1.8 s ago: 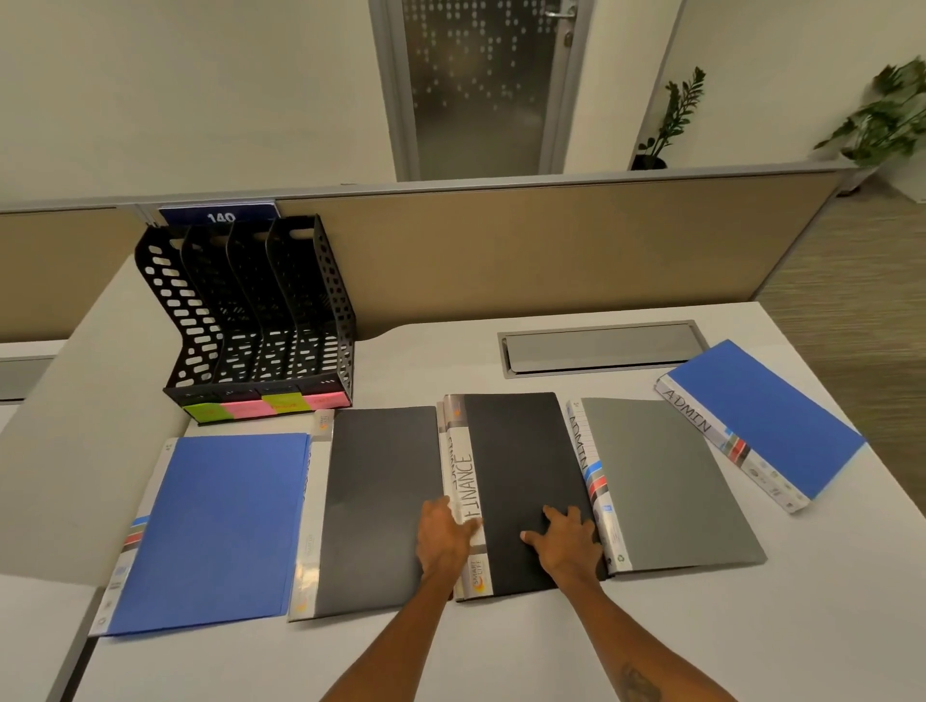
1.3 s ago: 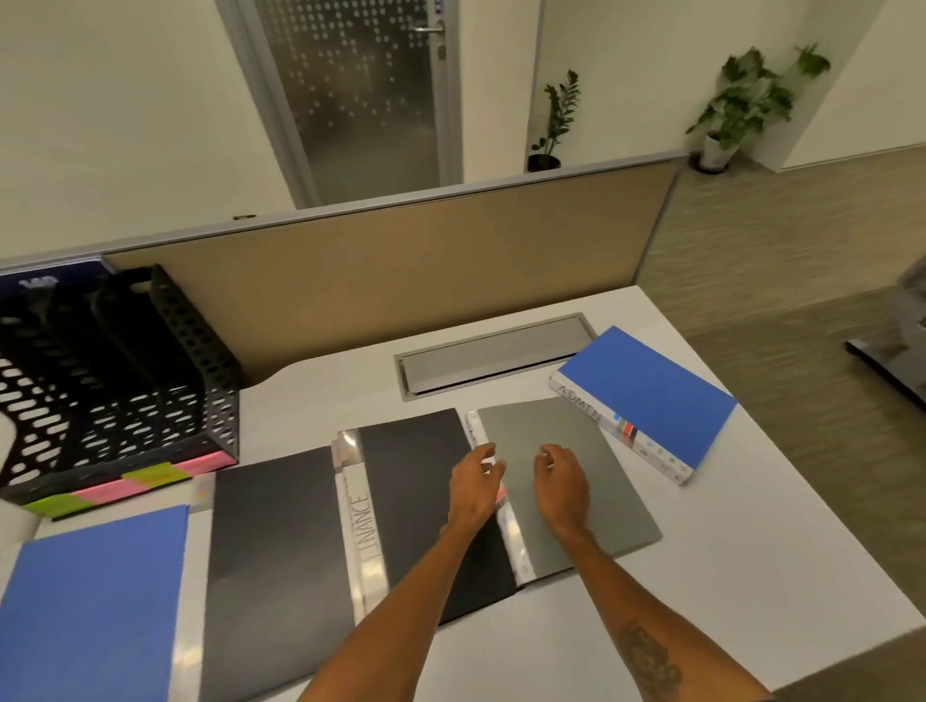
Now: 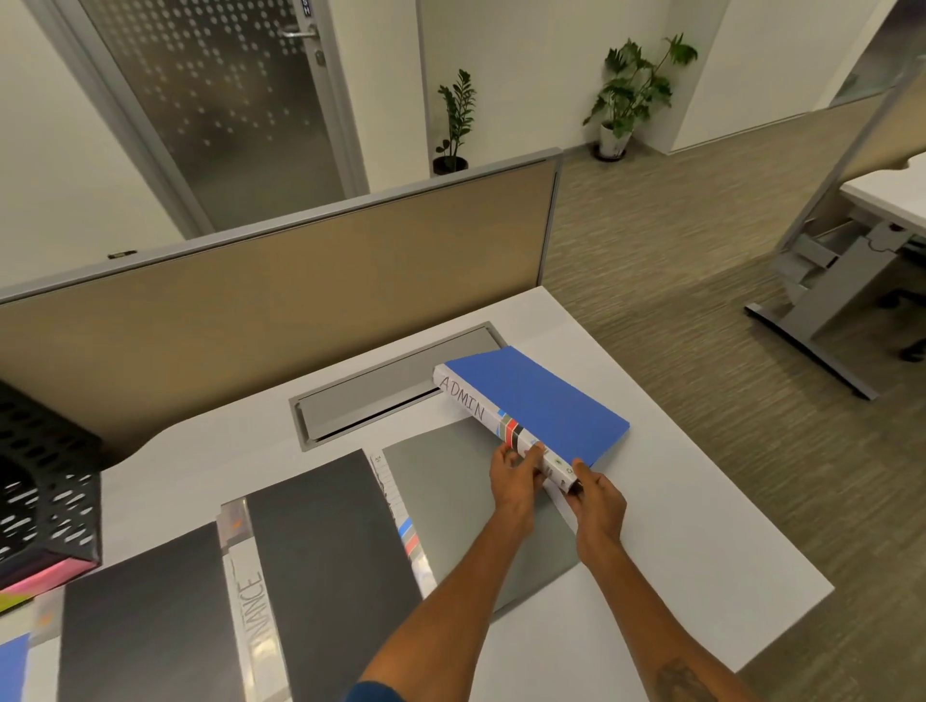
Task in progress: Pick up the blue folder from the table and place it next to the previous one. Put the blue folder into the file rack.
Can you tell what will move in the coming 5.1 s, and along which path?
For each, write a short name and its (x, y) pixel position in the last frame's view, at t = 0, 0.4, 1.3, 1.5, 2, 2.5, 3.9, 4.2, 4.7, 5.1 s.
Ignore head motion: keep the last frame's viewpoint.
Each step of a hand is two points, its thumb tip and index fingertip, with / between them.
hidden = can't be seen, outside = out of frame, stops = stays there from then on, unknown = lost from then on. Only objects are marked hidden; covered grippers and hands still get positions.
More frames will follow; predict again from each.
blue ADMIN folder: (532, 412) (527, 421) (503, 486) (503, 484) (511, 476) (477, 438) stops
blue HR folder: (12, 672) (12, 672) (12, 672) (12, 672) (12, 672) (12, 672) (12, 672) outside outside outside
left hand: (547, 442)/(525, 443) (517, 464)/(500, 450) (435, 551)/(425, 543) (423, 554)/(415, 540) (438, 572)/(421, 543) (340, 612)/(329, 574) outside outside outside outside
right hand: (573, 464)/(570, 469) (559, 484)/(566, 498) (427, 551)/(449, 537) (423, 554)/(450, 533) (428, 556)/(450, 532) (375, 582)/(393, 551) outside outside outside outside

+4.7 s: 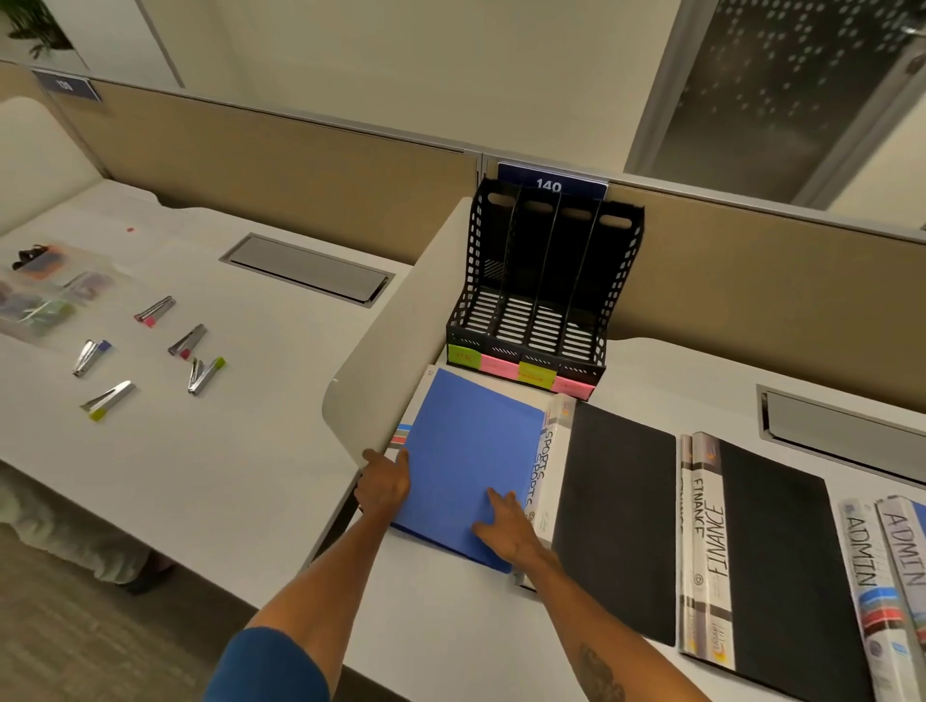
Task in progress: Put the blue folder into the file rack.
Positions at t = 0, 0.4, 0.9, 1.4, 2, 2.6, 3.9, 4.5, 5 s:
blue HR folder: (462, 466) (470, 460) (514, 458) (626, 322) (622, 253) (531, 218) (491, 235) (474, 256) (467, 255)
left hand: (403, 453)/(375, 463) (433, 447)/(423, 455) (522, 436)/(498, 439) (647, 422)/(591, 385) (625, 368)/(584, 321) (514, 324)/(491, 286) (476, 310)/(468, 289) (459, 310)/(457, 298) (456, 304)/(463, 298)
right hand: (473, 523)/(490, 489) (487, 502)/(505, 474) (537, 388)/(531, 397) (630, 326)/(662, 330) (608, 284)/(652, 262) (498, 259)/(539, 235) (461, 268)/(494, 253) (452, 296)/(482, 288) (446, 302)/(482, 287)

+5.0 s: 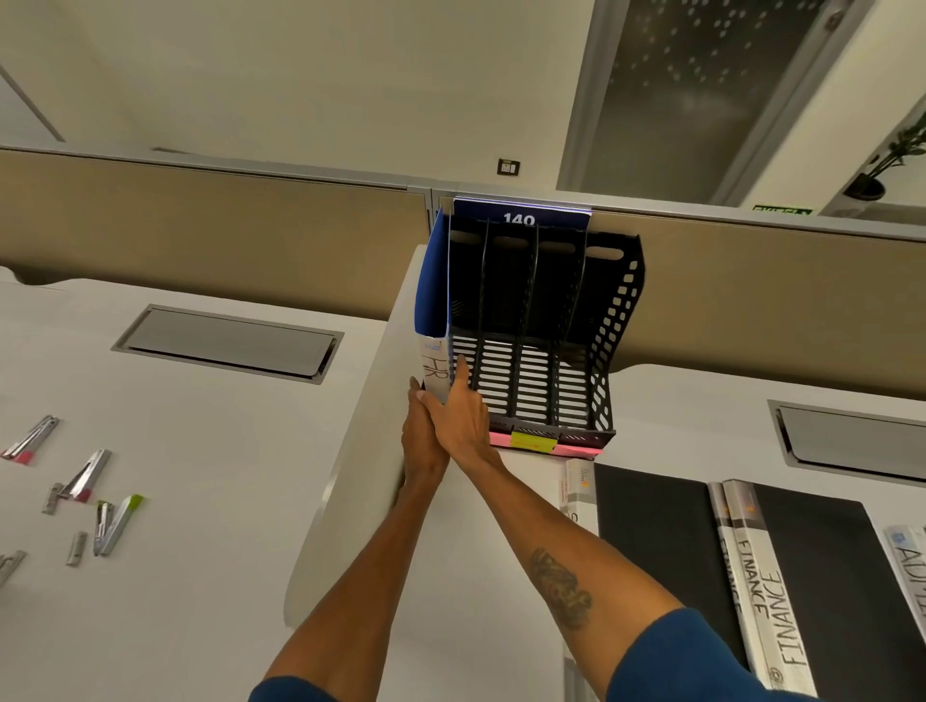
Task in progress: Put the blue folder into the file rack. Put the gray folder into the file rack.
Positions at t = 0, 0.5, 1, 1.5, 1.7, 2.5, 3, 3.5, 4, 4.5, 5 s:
dark gray SPORTS folder: (651, 547) (651, 547) (653, 597) (657, 600) (674, 583) (720, 376) (598, 255) (539, 256) (526, 290) (481, 311) (473, 314)
left hand: (435, 394)/(442, 379) (548, 559)/(519, 526) (598, 662)/(575, 641) (644, 682)/(602, 654) (673, 676)/(646, 648) (785, 603)/(716, 524) (605, 448)/(567, 397) (528, 395)/(509, 360) (507, 395)/(500, 386) (496, 413)/(489, 404) (479, 410)/(483, 394)
right hand: (422, 392)/(461, 360) (535, 510)/(556, 476) (618, 651)/(640, 617) (625, 627)/(640, 613) (633, 603)/(656, 583) (770, 459)/(782, 441) (618, 377)/(638, 313) (529, 348)/(557, 296) (509, 358)/(537, 317) (483, 383)/(502, 345) (472, 392)/(495, 352)

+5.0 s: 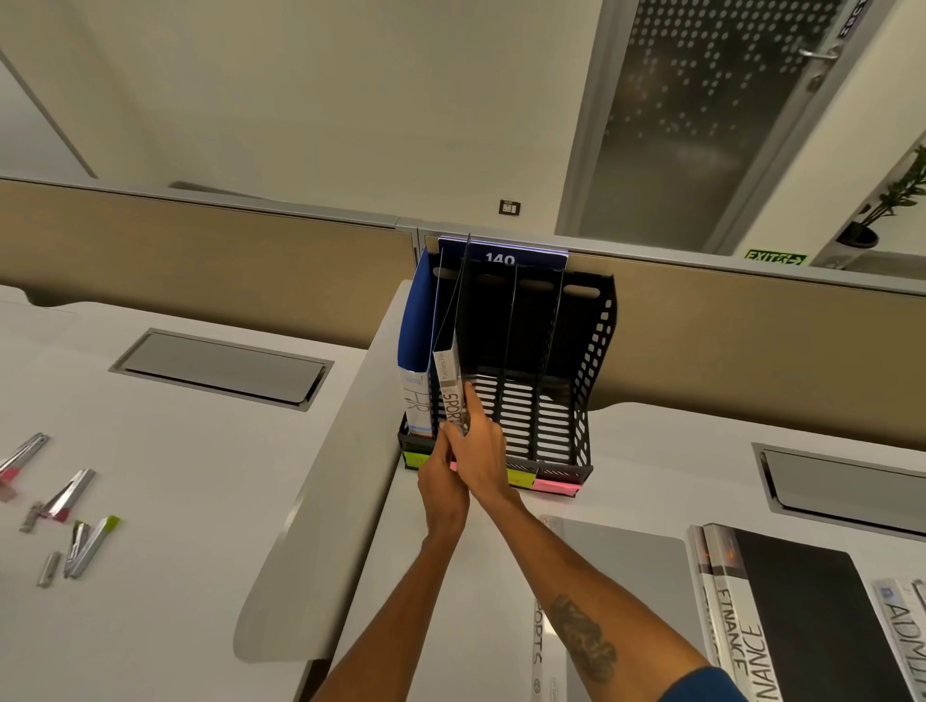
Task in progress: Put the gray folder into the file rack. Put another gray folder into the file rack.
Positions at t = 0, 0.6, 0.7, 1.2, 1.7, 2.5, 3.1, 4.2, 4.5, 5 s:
light gray SPORTS folder: (622, 596) (622, 596) (622, 596) (622, 596) (613, 614) (652, 443) (569, 310) (497, 341) (489, 352) (483, 354)
left hand: (450, 441)/(456, 426) (497, 571)/(480, 538) (507, 608)/(490, 571) (542, 684)/(523, 643) outside/(574, 652) (705, 606)/(654, 529) (570, 477)/(533, 417) (490, 432)/(482, 405) (481, 444)/(482, 425) (481, 457)/(470, 433)
right hand: (445, 423)/(469, 385) (526, 529)/(537, 503) (553, 580)/(560, 552) (588, 673)/(610, 632) (601, 625)/(614, 625) (692, 486)/(702, 485) (575, 409)/(598, 349) (483, 399)/(510, 359) (477, 420)/(500, 381) (475, 431)/(501, 394)

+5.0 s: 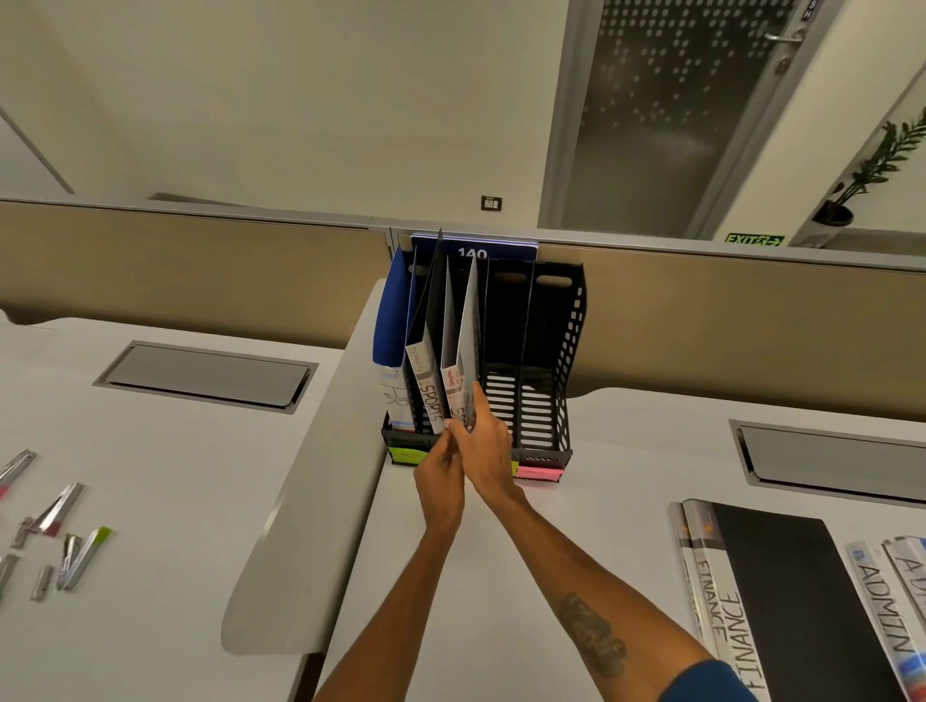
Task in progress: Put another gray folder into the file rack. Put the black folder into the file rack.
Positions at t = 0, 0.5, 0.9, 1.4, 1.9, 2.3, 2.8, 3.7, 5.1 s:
black FINANCE folder: (778, 605) (778, 605) (778, 605) (773, 631) (759, 631) (780, 613) (757, 432) (591, 266) (493, 339)
left hand: (462, 447)/(451, 424) (516, 526)/(493, 488) (628, 659)/(607, 609) outside outside outside/(753, 666) (832, 639)/(779, 564) (578, 496)/(556, 444) (499, 452)/(487, 420)
right hand: (455, 422)/(479, 385) (507, 488)/(527, 453) (649, 602)/(665, 571) (747, 683)/(786, 653) (723, 678)/(750, 647) (740, 625)/(783, 602) (801, 499)/(839, 477) (599, 384)/(619, 341) (483, 420)/(506, 384)

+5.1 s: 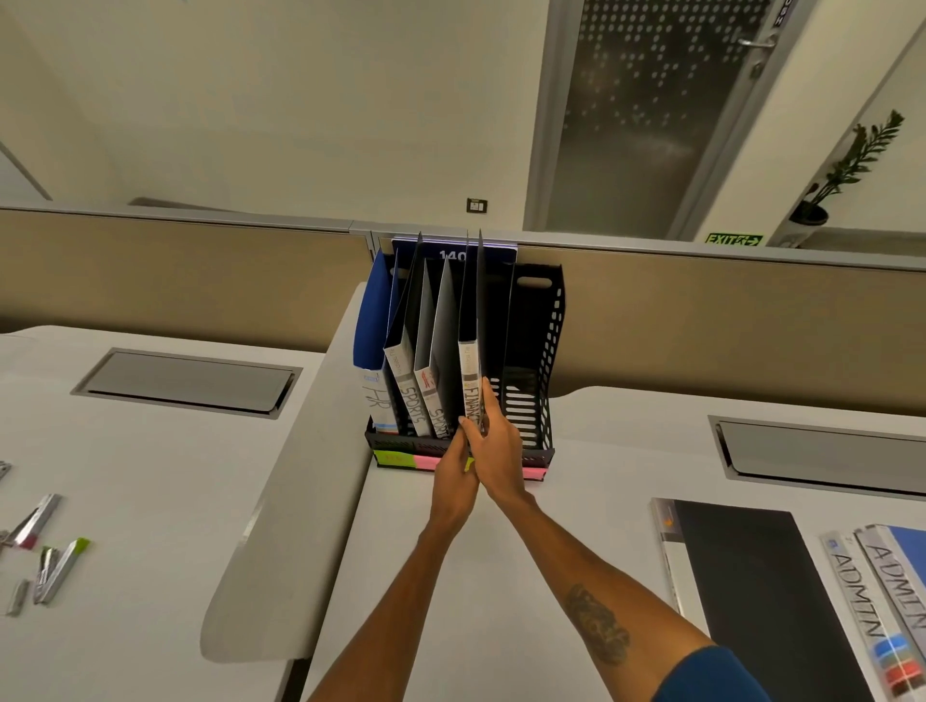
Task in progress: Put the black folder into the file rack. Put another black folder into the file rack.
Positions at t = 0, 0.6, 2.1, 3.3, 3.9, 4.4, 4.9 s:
black FINANCE folder: (752, 601) (752, 601) (816, 677) (801, 447) (647, 308) (550, 286) (522, 317)
left hand: (481, 451)/(469, 421) (477, 472)/(461, 438) outside/(714, 697) (751, 596)/(712, 530) (591, 486)/(558, 434) (520, 441)/(491, 394) (514, 455)/(493, 407)
right hand: (464, 421)/(487, 385) (463, 438)/(490, 398) (696, 685)/(726, 627) (771, 486)/(783, 467) (624, 421)/(650, 387) (528, 378)/(541, 358) (501, 392)/(518, 361)

